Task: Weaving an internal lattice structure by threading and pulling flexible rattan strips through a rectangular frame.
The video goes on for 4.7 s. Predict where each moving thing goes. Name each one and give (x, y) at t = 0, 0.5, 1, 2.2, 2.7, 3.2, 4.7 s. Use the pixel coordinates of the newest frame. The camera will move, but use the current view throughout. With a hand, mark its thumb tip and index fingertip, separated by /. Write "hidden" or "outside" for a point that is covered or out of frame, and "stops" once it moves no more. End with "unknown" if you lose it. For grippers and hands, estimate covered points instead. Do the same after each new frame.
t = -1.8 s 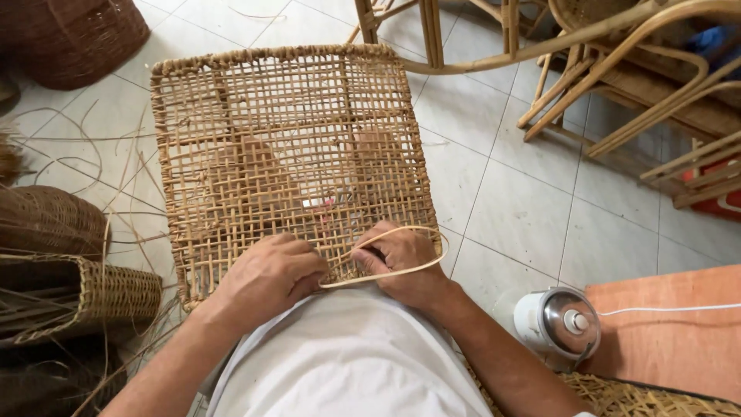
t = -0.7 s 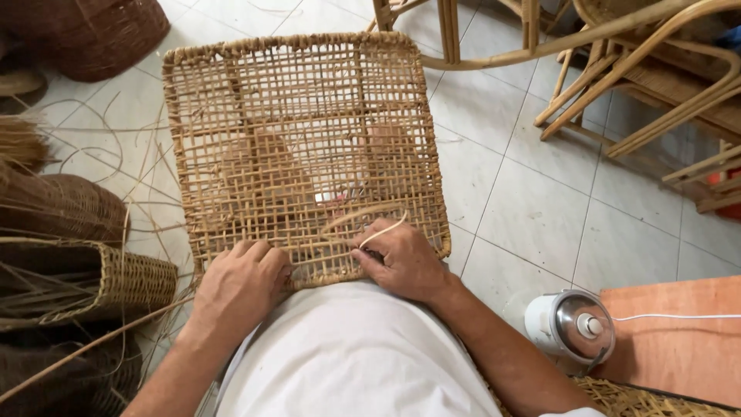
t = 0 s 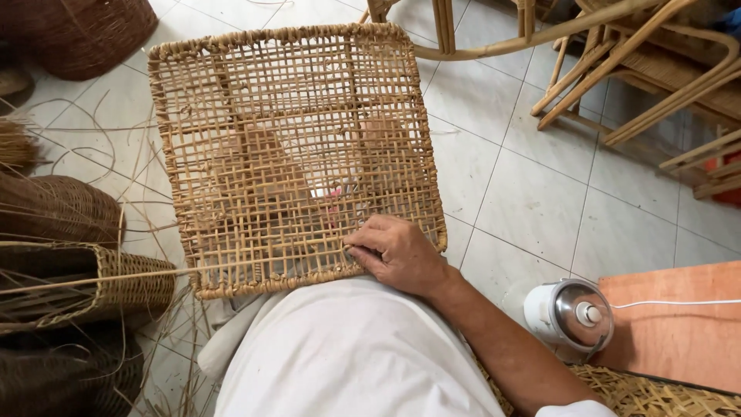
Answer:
long thin rattan strip: (174, 272) (258, 263) (215, 269) (203, 276) (205, 267) (209, 273) (210, 276)
right hand: (353, 250)/(348, 247) (371, 246)/(356, 238) (392, 220)/(398, 185) (388, 243)/(385, 212) (382, 237)/(380, 215) (431, 210)/(423, 195) (388, 237)/(395, 227)

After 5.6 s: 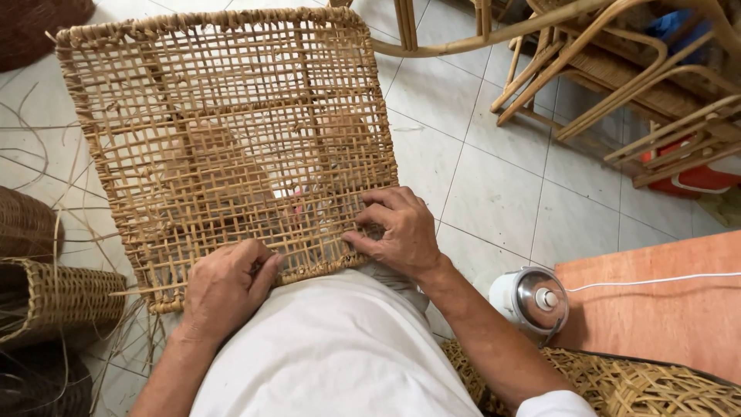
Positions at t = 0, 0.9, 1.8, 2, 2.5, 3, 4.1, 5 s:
long thin rattan strip: (162, 288) (133, 270) (396, 227) (352, 227) (259, 34) (478, 232) (180, 244) (371, 304)
left hand: (279, 260)/(263, 266) (37, 291)/(33, 278) (255, 236)/(259, 222) (139, 264)/(136, 247) (69, 267)/(78, 248) (273, 225)/(283, 226) (269, 251)/(272, 248) (271, 244)/(278, 226)
right hand: (347, 234)/(360, 222) (396, 210)/(397, 174) (354, 215)/(322, 221) (394, 213)/(359, 220) (335, 256)/(317, 183) (338, 205)/(315, 215) (321, 214)/(314, 218) (315, 221)/(299, 225)

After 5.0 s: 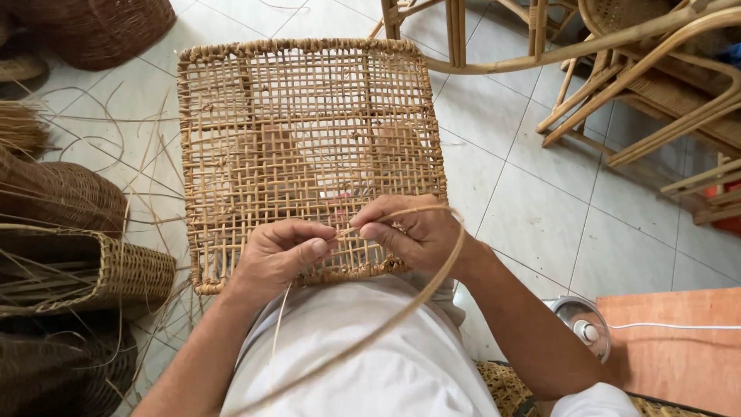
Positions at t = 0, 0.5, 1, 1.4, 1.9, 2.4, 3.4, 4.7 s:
long thin rattan strip: (411, 307) (283, 326) (314, 337) (309, 346) (292, 340) (220, 301) (329, 339) (202, 291)
left hand: (321, 243)/(327, 227) (317, 292)/(323, 276) (324, 303)/(340, 284) (332, 307)/(336, 300) (325, 307)/(339, 288) (330, 309)/(338, 285) (328, 295)/(337, 278) (325, 262)/(318, 260)
right hand: (368, 223)/(352, 226) (359, 245)/(355, 242) (336, 261)/(343, 255) (327, 276)/(340, 269) (353, 260)/(357, 252) (371, 251)/(369, 248) (350, 252)/(353, 256) (370, 271)/(369, 271)

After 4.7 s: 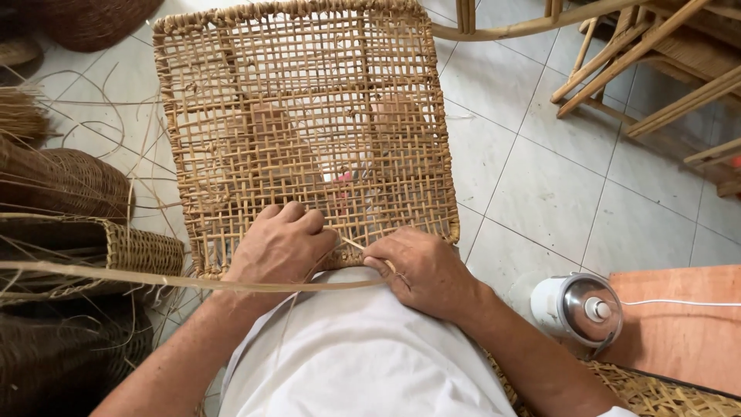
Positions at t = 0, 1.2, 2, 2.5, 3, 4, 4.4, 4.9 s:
long thin rattan strip: (197, 284) (214, 308) (224, 339) (207, 282) (219, 316) (219, 320) (219, 313) (204, 294)
left hand: (326, 250)/(319, 248) (355, 228)/(342, 177) (360, 225)/(342, 191) (353, 213)/(336, 186) (350, 221)/(339, 194) (361, 220)/(336, 189) (326, 214)/(318, 193) (331, 242)/(330, 235)

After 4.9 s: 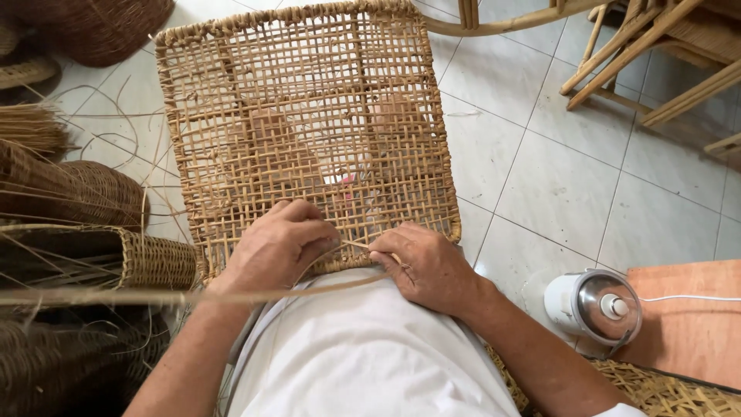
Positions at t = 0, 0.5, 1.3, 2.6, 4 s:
rectangular woven rattan frame: (307, 139) (304, 142) (305, 146) stops
long thin rattan strip: (208, 298) (203, 278) (208, 254) (331, 250) (171, 351)
left hand: (331, 245)/(331, 238) (322, 239)/(320, 242) (322, 255)/(317, 248) (92, 268)/(55, 227) (335, 245)/(333, 244)
right hand: (374, 254)/(376, 255) (374, 249)/(376, 253) (372, 240)/(367, 244) (341, 257)/(357, 248) (338, 254)/(335, 245)

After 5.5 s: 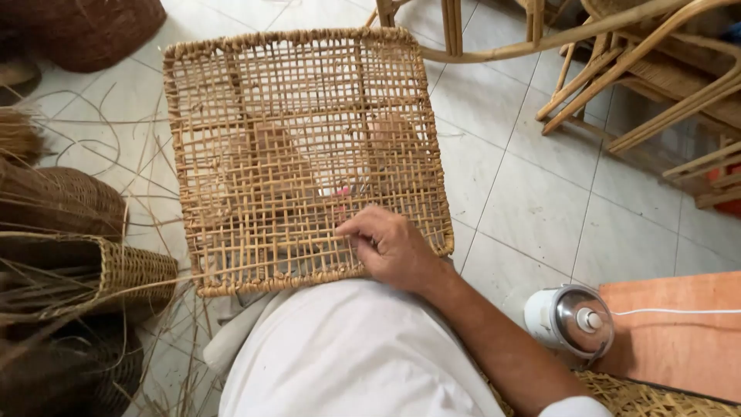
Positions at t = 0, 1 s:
long thin rattan strip: (174, 280) (193, 277)
left hand: (66, 264)/(54, 224) (315, 258)/(309, 252)
right hand: (350, 248)/(338, 244) (359, 243)/(353, 233)

